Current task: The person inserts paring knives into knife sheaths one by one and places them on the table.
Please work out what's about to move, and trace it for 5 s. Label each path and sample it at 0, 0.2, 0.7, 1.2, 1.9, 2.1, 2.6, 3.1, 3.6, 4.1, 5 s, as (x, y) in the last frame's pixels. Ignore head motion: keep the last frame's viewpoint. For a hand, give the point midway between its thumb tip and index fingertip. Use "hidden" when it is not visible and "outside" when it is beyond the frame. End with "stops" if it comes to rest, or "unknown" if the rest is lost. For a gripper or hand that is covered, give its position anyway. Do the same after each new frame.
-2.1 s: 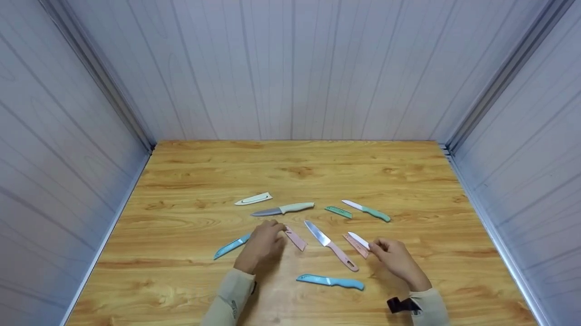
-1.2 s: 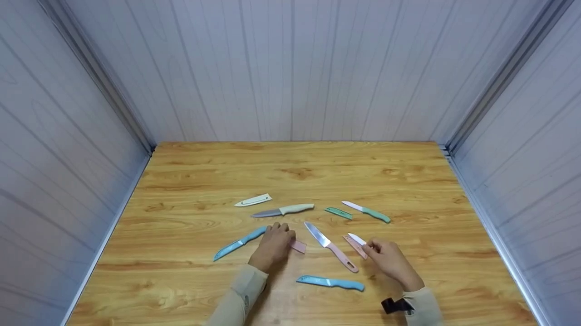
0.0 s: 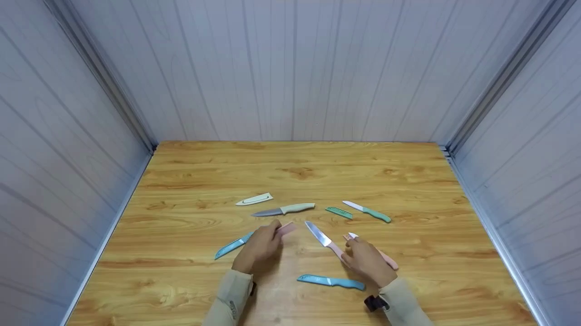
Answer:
large pink knife with steel blade: (331, 245) (331, 245) (331, 245) (332, 245) (332, 245) (335, 240) (349, 232) (352, 233) (351, 235) stops
wide pink knife sheath: (282, 230) (280, 226) (279, 219) (277, 218) (277, 219) (279, 217) (285, 216) (291, 220) (292, 223) (294, 225) (297, 231)
left hand: (280, 230) (276, 226) (275, 220) (273, 219) (274, 220) (275, 219) (280, 218) (287, 221) (288, 224) (289, 225) (293, 229)
right hand: (339, 248) (338, 249) (336, 252) (336, 253) (337, 247) (341, 244) (352, 234) (357, 234) (355, 235) (356, 237) (354, 240)

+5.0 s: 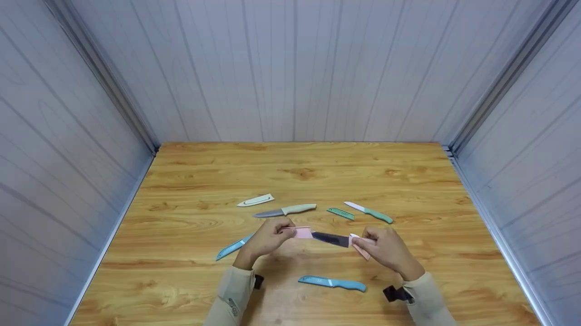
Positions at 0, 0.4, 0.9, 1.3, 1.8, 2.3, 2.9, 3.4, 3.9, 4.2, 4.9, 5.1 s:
large pink knife with steel blade: (351, 241) (350, 243) (349, 244) (347, 244) (344, 245) (343, 247) (341, 247) stops
wide pink knife sheath: (297, 233) (300, 236) (303, 238) (305, 239) (307, 242) (309, 244) (310, 245) (311, 245) (312, 244) (313, 245) stops
left hand: (293, 231) (296, 233) (299, 234) (301, 235) (303, 238) (305, 240) (306, 241) (307, 241) (309, 241) (309, 240) stops
right hand: (355, 241) (353, 243) (352, 244) (350, 245) (347, 246) (345, 247) (343, 246) stops

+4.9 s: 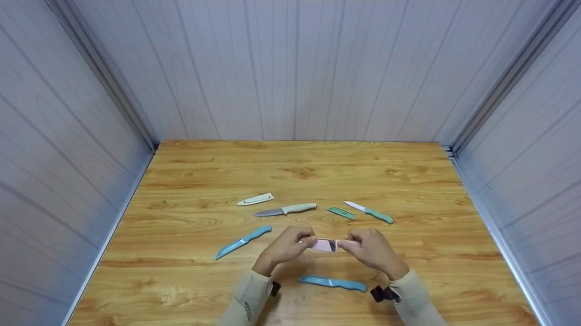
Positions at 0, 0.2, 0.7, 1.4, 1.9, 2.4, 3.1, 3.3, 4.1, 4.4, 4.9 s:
large pink knife with steel blade: (338, 244) (338, 244) (337, 243) (336, 246) (314, 242) (308, 242) (304, 242) (302, 243) (306, 244) stops
wide pink knife sheath: (317, 244) (318, 244) (319, 245) (318, 246) (296, 242) (293, 243) (289, 248) (288, 250) stops
left hand: (313, 240) (314, 241) (317, 241) (313, 242) (291, 238) (286, 240) (284, 245) (284, 246) (282, 246) (287, 242) (318, 236)
right hand: (340, 244) (340, 244) (338, 245) (345, 244) (368, 237) (374, 242) (375, 245) (373, 245) (375, 246) (375, 246) (381, 246)

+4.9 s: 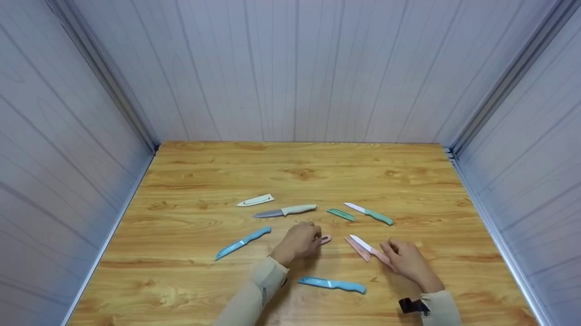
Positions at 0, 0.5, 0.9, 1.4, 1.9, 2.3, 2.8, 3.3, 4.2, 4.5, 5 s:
small pink knife with white blade: (372, 250) (372, 250) (372, 250) (372, 250) (372, 250) (375, 251) (374, 250) (374, 250) (378, 247) (382, 241) (374, 240)
narrow salmon-pink knife sheath: (358, 249) (358, 249) (358, 249) (358, 251) (355, 251) (353, 250) (341, 237) (328, 232) (316, 223) (315, 223) (317, 227)
left hand: (318, 237) (339, 240) (347, 241) (349, 240) (347, 244) (341, 245) (335, 237) (322, 232) (307, 225) stops

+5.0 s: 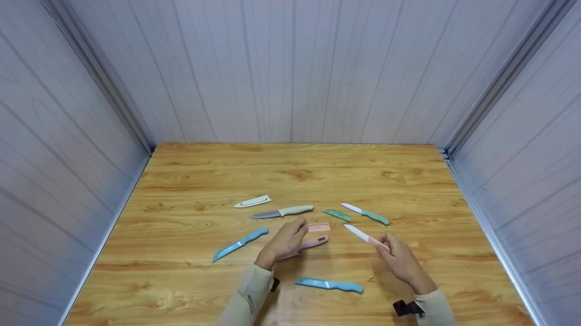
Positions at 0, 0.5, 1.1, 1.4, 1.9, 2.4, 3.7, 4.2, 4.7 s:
small pink knife with white blade: (370, 240) (362, 242) (361, 242) (358, 243) (355, 241) (355, 240) (355, 240) stops
narrow salmon-pink knife sheath: (314, 227) (316, 231) (316, 232) (314, 232) (314, 232) (315, 231) (319, 234) stops
right hand: (372, 243) (364, 243) (362, 243) (360, 243) (357, 240) (356, 241) (355, 241) (353, 240) (349, 241)

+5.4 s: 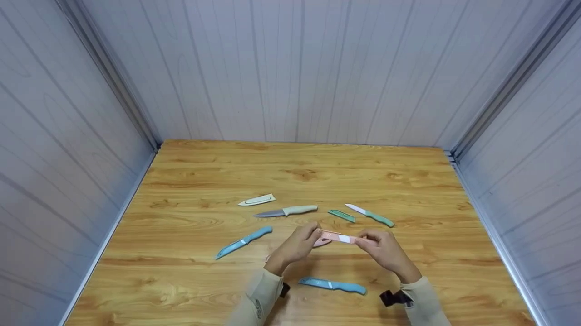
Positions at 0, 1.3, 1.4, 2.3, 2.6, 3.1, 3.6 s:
small pink knife with white blade: (352, 240) (352, 241) (352, 240) (360, 241) (373, 244) (375, 253) (375, 255)
narrow salmon-pink knife sheath: (327, 235) (333, 237) (334, 237) (340, 237) (353, 239) (358, 248) (357, 249)
left hand: (318, 232) (324, 233) (324, 233) (317, 235) (307, 233) stops
right hand: (351, 239) (350, 239) (350, 239) (359, 242) (371, 244) (374, 253) (375, 259)

